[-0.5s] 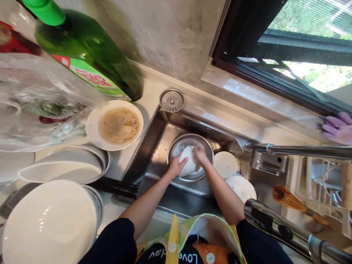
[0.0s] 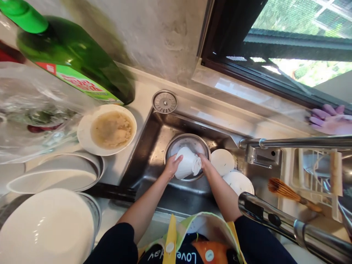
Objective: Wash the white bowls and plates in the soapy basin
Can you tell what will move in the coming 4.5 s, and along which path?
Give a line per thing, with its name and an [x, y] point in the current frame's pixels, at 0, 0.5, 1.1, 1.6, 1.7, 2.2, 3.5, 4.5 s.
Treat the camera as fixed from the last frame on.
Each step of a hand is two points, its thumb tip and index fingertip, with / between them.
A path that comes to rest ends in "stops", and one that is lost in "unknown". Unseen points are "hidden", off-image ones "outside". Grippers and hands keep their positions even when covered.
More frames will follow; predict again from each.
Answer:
white ceramic bowl: [186, 163] [185, 162] [182, 157] [184, 161] [183, 161] [184, 156] [187, 158] [195, 158]
soapy dishcloth: [194, 153] [195, 149] [192, 154] [194, 155] [192, 155] hidden hidden [196, 177]
left hand: [183, 156]/[185, 156] [184, 160]/[185, 158] [182, 156]/[180, 159] [183, 157]/[183, 157] [183, 156]/[182, 157] [173, 150]/[174, 151] [186, 163]/[179, 157] [191, 160]/[186, 152]

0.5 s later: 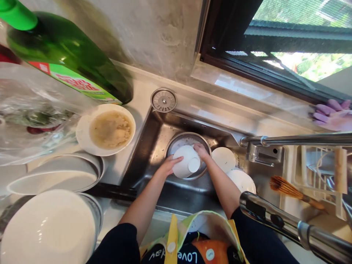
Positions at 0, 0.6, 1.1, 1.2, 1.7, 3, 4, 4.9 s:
white ceramic bowl: [186, 161] [183, 156] [185, 160] [184, 160] [185, 155] [188, 157] [197, 157] [191, 183]
soapy dishcloth: [196, 148] [193, 153] [195, 154] [193, 154] hidden hidden [197, 176] hidden
left hand: [185, 159]/[187, 157] [183, 155]/[181, 158] [184, 156]/[184, 156] [184, 156]/[184, 156] [174, 149]/[176, 150] [187, 162]/[180, 156] [192, 159]/[187, 151] unknown
right hand: [195, 145]/[190, 148] [193, 155]/[190, 148] [191, 140]/[188, 146] [190, 142]/[187, 146] [198, 158]/[197, 152] unknown

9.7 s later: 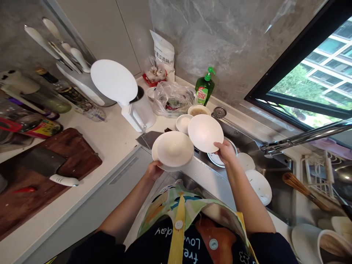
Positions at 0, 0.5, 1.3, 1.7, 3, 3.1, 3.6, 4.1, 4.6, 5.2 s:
white ceramic bowl: [175, 149] [178, 152] [177, 153] [178, 150] [192, 142] [196, 139] [185, 150] [176, 155] [177, 154] [180, 154]
large white plate: [169, 155] [172, 157] [173, 158] [175, 157] [172, 150] [169, 146] [128, 156] stops
shallow white bowl: [205, 133] [184, 143] [178, 148] [180, 145] [195, 139] [199, 136] [186, 146] [177, 151] [178, 151] [182, 152]
left hand: [162, 164]/[167, 153] [169, 161]/[171, 150] [168, 156]/[160, 143] [165, 155]/[160, 147] [167, 153]/[162, 144] [163, 152]/[157, 141] [124, 170]/[110, 159] [123, 175]/[111, 166] [124, 172]/[114, 163] [121, 172]/[111, 163]
right hand: [214, 144]/[215, 143] [196, 148]/[195, 145] [187, 151]/[188, 145] [189, 151]/[189, 144] [201, 148]/[201, 140] [203, 147]/[203, 140] [195, 154]/[194, 145] [189, 154]/[191, 150] [187, 157]/[189, 149] [187, 159]/[189, 151]

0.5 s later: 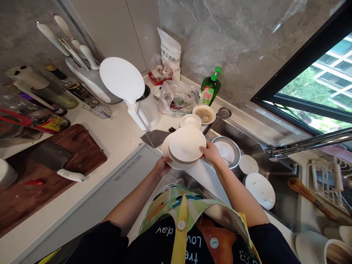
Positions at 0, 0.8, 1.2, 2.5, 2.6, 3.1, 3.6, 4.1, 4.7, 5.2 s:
white ceramic bowl: [181, 153] [181, 154] [181, 151] [196, 143] [201, 140] [188, 150] [179, 155] [180, 154] [183, 154] [201, 146]
large white plate: [175, 157] [176, 158] [178, 157] [175, 150] [173, 146] [132, 155] [132, 159] [134, 157] [132, 157] [162, 154]
shallow white bowl: [188, 144] [181, 148] [183, 145] [200, 139] [204, 137] [189, 146] [180, 151] [181, 151] [185, 152] [206, 144]
wide white bowl: hidden hidden hidden hidden hidden [176, 163] [176, 163] [176, 163] [175, 157] [190, 146]
left hand: [172, 161]/[174, 150] [172, 156]/[164, 142] [168, 154]/[163, 147] [171, 153]/[166, 143] [167, 152]/[161, 140] [128, 169]/[114, 157] [126, 174]/[115, 164] [128, 170]/[118, 161] [125, 170]/[115, 161] [151, 163]/[148, 153]
right hand: [200, 149]/[199, 146] [191, 152]/[191, 145] [192, 152]/[192, 144] [205, 149]/[205, 141] [208, 148]/[207, 142] [199, 154]/[198, 146] [192, 154]/[194, 150] [190, 158]/[192, 150] [190, 159]/[192, 151] [204, 154]/[205, 146]

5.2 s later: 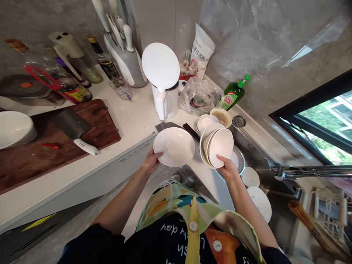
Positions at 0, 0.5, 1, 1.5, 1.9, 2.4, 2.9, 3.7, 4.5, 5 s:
white ceramic bowl: [214, 147] [192, 147] [190, 148] [190, 140] stops
large white plate: [174, 147] [181, 148] [184, 148] [188, 144] stops
shallow white bowl: [221, 147] [200, 147] [193, 146] [190, 138] stops
wide white bowl: [209, 145] [188, 146] [189, 148] [190, 143] stops
small white bowl: [250, 177] [250, 177] [250, 177] [250, 177] [250, 177] [250, 177] [250, 177] [253, 177] [257, 176] [257, 171]
left hand: [165, 152]/[161, 142] [182, 151]/[179, 144] [177, 138]/[179, 143] [181, 138]/[179, 133] [238, 177]/[238, 174] [225, 178]/[224, 177] [224, 171]/[222, 171] [246, 176]/[244, 173] [249, 175]/[246, 167] [247, 173]/[253, 167]
right hand: [217, 156]/[217, 149] [202, 156]/[204, 149] [199, 156]/[202, 150] [218, 153]/[220, 153] [263, 184]/[262, 184] [260, 186]/[258, 183] unknown

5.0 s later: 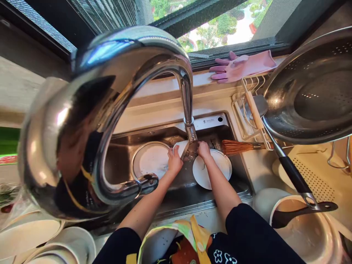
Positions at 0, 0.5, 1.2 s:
left hand: [180, 159]/[179, 146] [178, 162]/[176, 149] [173, 161]/[169, 148]
right hand: [200, 148]/[197, 144] [187, 160]/[183, 155] [187, 166]/[187, 165]

